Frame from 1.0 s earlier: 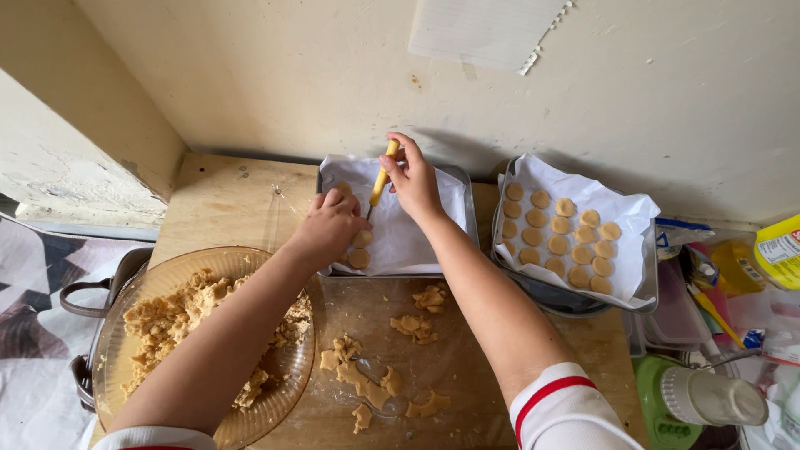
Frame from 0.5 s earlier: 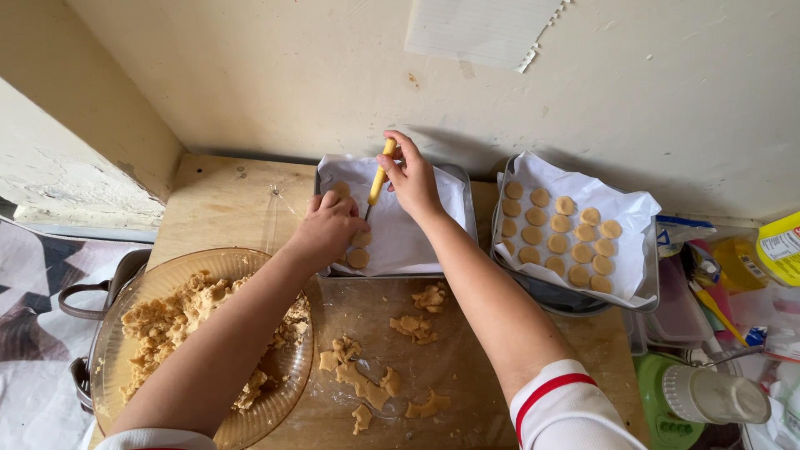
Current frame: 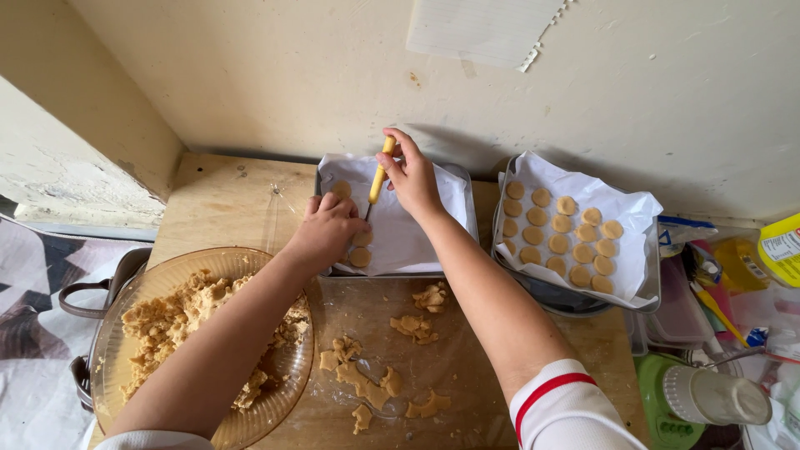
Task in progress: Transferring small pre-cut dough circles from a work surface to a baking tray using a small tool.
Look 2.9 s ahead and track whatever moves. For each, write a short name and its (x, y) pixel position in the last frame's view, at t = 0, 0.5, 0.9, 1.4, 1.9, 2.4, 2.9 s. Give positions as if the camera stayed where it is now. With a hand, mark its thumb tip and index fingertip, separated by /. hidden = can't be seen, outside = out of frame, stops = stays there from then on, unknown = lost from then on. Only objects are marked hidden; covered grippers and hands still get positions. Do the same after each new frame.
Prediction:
small yellow-handled metal spoon: (378, 179) (378, 178) (378, 178) (380, 177) (408, 155) (521, 352) (492, 362)
left hand: (352, 233)/(361, 233) (353, 232)/(360, 234) (352, 232)/(360, 234) (353, 233)/(359, 234) (353, 235)/(360, 232) (369, 308)/(391, 281) (384, 406)/(366, 360)
right hand: (380, 155)/(386, 132) (382, 152)/(389, 129) (381, 151)/(388, 127) (383, 148)/(390, 124) (437, 134)/(461, 115) (532, 378)/(554, 399) (487, 387)/(512, 409)

